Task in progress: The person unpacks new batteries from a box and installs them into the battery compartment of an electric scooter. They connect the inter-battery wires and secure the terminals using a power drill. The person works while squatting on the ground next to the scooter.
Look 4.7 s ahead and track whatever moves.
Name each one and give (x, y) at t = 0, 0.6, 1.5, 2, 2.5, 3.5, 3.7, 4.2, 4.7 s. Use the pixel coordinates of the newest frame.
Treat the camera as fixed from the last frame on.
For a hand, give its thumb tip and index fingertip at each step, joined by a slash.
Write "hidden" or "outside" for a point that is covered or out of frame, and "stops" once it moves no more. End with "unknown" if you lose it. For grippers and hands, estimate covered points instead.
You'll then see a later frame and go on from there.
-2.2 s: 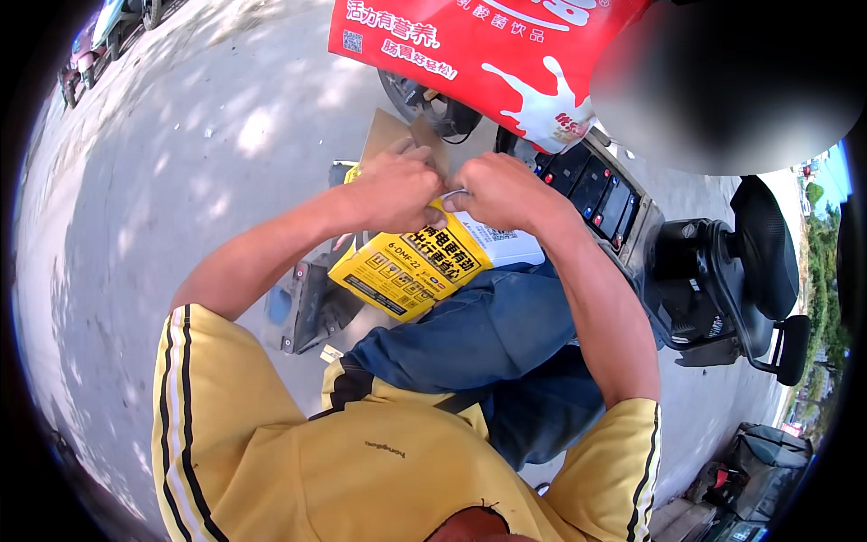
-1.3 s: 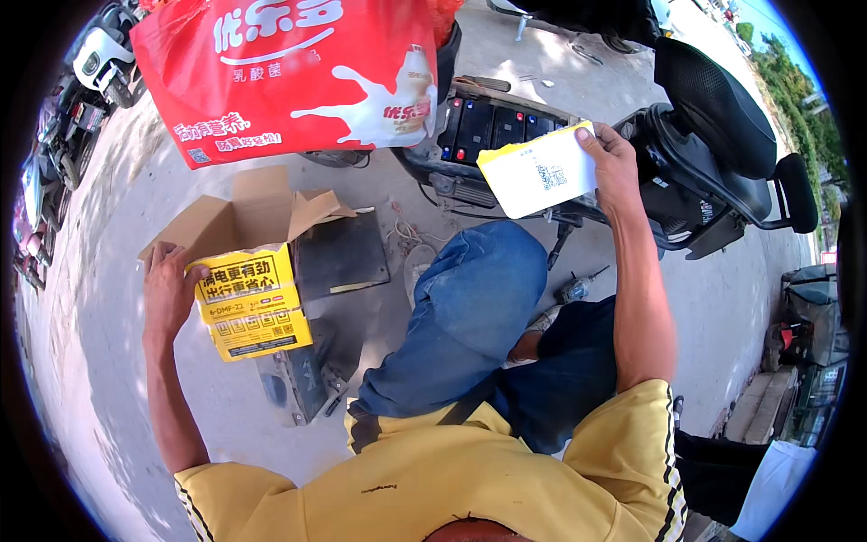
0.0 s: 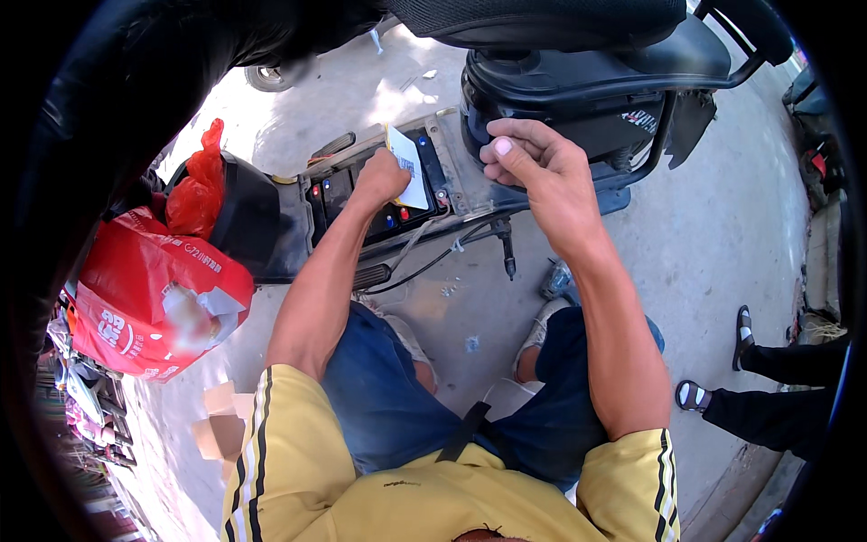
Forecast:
white and yellow cardboard flap: (408, 169) (413, 167) (417, 180) (422, 186) (422, 181) (423, 172) stops
left hand: (401, 174)/(385, 167) (421, 183)/(400, 169) (419, 205)/(412, 153) (425, 213)/(413, 163) (429, 210)/(417, 161) (376, 286)/(376, 276) (401, 362)/(399, 357) (461, 432)/(460, 425) (444, 417)/(443, 414)
right hand: (492, 142)/(486, 131) (509, 139)/(495, 133) (507, 163)/(494, 153) (504, 176)/(494, 161) (500, 176)/(490, 162) (488, 243)/(487, 223) (484, 274)/(481, 255) (473, 410)/(433, 386) (462, 403)/(439, 377)

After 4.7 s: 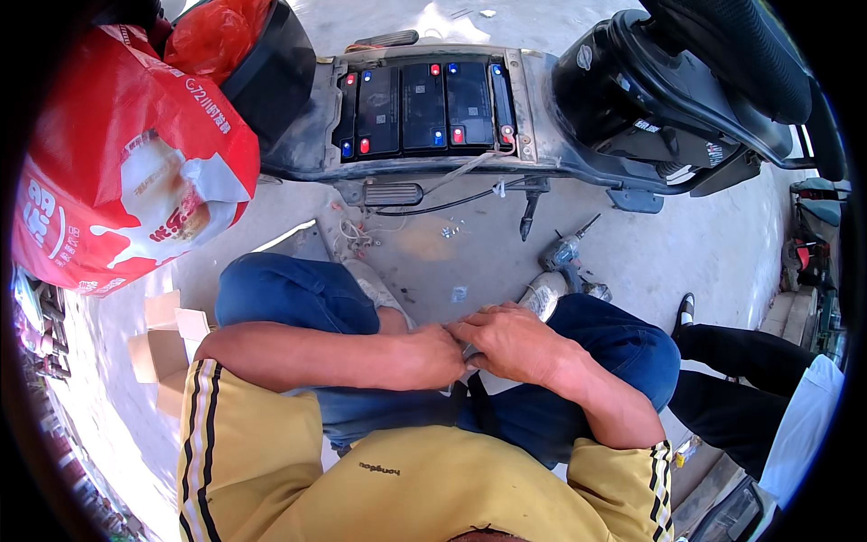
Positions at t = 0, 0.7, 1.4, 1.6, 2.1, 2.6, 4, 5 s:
short white wire with red-sleeved end: hidden hidden hidden hidden (356, 238) (367, 235) (440, 244) (497, 230)
left hand: (438, 372)/(436, 368) (406, 329)/(408, 317) (381, 309)/(384, 303) (360, 294)/(361, 291) (341, 247)/(342, 241) (362, 246)/(359, 230) (411, 264)/(419, 248) (450, 260)/(464, 240)
right hand: (474, 362)/(454, 329) (474, 370)/(463, 344) (470, 363)/(473, 349) (471, 357)/(476, 347) (473, 361)/(476, 348) (483, 352)/(485, 339) (471, 318)/(483, 301) (525, 200)/(512, 195)

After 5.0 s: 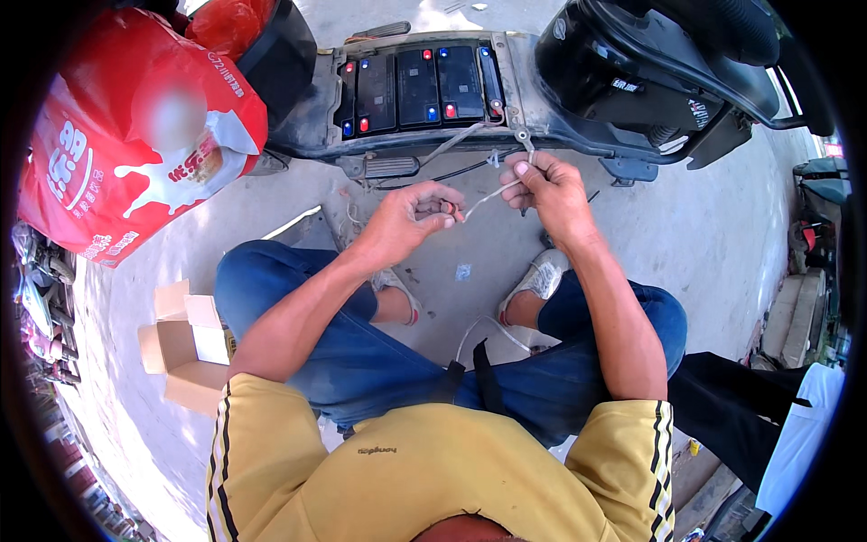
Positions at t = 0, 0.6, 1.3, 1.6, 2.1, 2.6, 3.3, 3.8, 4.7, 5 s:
short white wire with red-sleeved end: (493, 194) (492, 192) (473, 103) (470, 99) (493, 95) (505, 106) (504, 107) (511, 105) (495, 99) (494, 96)
left hand: (449, 224)/(461, 205) (446, 212)/(454, 203) (443, 115)/(441, 111) (443, 115)/(441, 114) (464, 140)/(464, 129) (475, 158)/(476, 145) (475, 160)/(473, 150) (472, 155)/(472, 144) (465, 156)/(470, 139) (460, 151)/(464, 133)
right hand: (518, 164)/(506, 162) (514, 160)/(504, 158) (489, 74)/(496, 71) (485, 65)/(491, 57) (509, 64)/(513, 60) (537, 78)/(539, 61) (534, 78)/(538, 67) (554, 70)/(559, 68) (516, 68)/(526, 55) (511, 68)/(520, 59)

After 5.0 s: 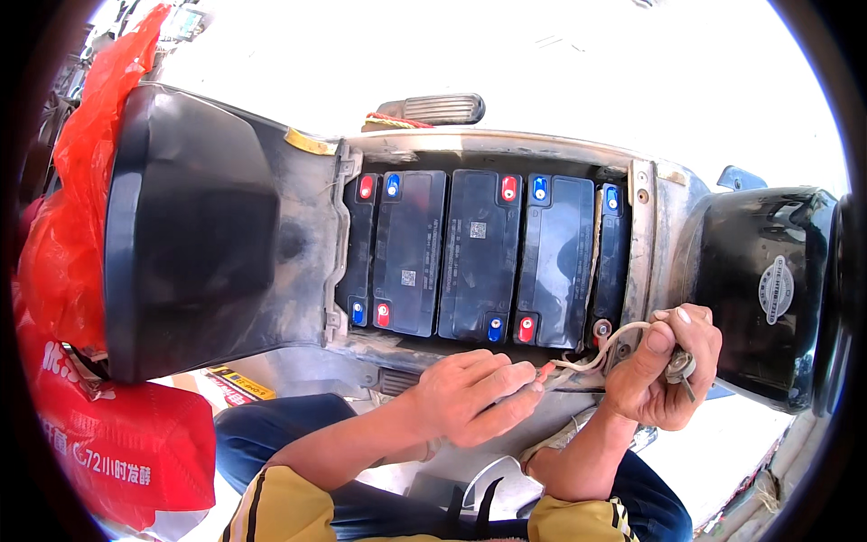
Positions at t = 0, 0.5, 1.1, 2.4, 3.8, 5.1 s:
short white wire with red-sleeved end: (606, 348) (615, 353) (566, 352) hidden hidden hidden
left hand: (523, 388)/(535, 384) (516, 361)/(529, 366) (501, 341)/(511, 338) (439, 342)/(426, 299) (447, 383)/(438, 359) (430, 350)/(422, 342)
right hand: (658, 328)/(681, 312) (652, 308)/(687, 301) (716, 395)/(724, 368) (597, 385)/(603, 344) (626, 442)/(613, 409) (589, 411)/(630, 373)

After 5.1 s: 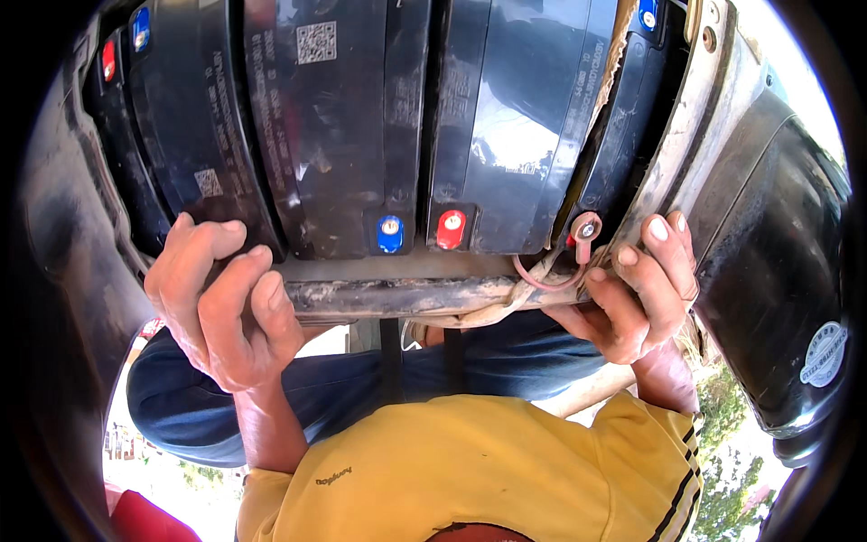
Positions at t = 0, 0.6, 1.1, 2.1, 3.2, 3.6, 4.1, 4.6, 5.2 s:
gray power cable with ring terminal: (490, 313) (490, 313) (490, 313) (401, 263) (244, 260) (234, 231) (230, 243) (246, 239) (243, 250)
left hand: (267, 264)/(255, 248) (212, 222)/(208, 234) (221, 222)/(216, 242) (256, 305)/(251, 275) (133, 226)/(91, 191) (181, 209)/(163, 181) (174, 240)/(160, 204) (166, 249)/(155, 218) (156, 259)/(145, 231)
right hand: (531, 299)/(599, 271) (528, 287)/(556, 246) (536, 264)/(559, 246) (511, 239)/(526, 224) (333, 211)/(348, 187) (295, 167)/(252, 103) (309, 171)/(286, 103) (348, 163)/(346, 75) (354, 166)/(366, 81)

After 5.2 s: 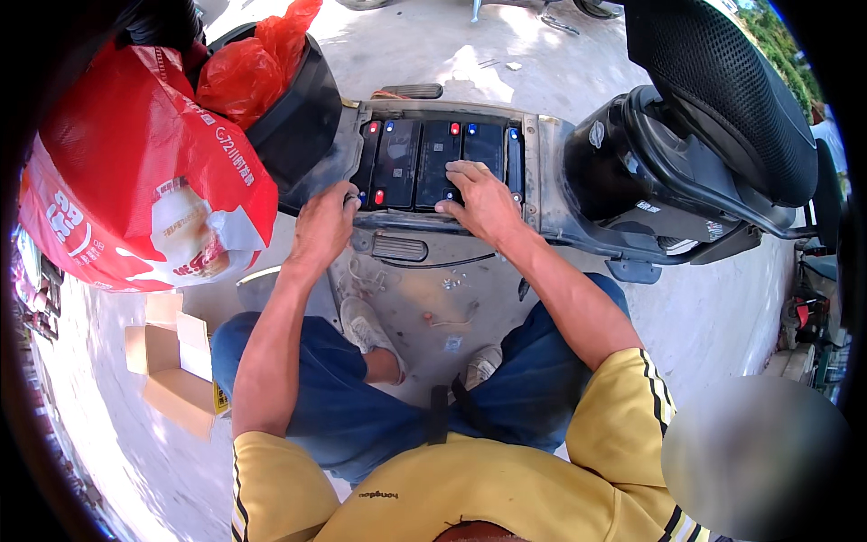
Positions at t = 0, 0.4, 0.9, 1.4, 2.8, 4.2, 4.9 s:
gray power cable with ring terminal: (400, 211) (389, 209) (369, 209) (366, 201) (367, 200) (404, 169) (374, 193)
left hand: (354, 202)/(352, 193) (355, 194)/(352, 188) (353, 189)/(353, 187) (350, 187)/(349, 181) (443, 281)/(442, 282) (380, 200)/(383, 192) (345, 191)/(346, 183)
right hand: (443, 208)/(451, 178) (419, 212)/(415, 194) (382, 215)/(377, 198) (376, 206)/(376, 204) (361, 202)/(369, 193) (404, 171)/(401, 153) (378, 202)/(375, 183)

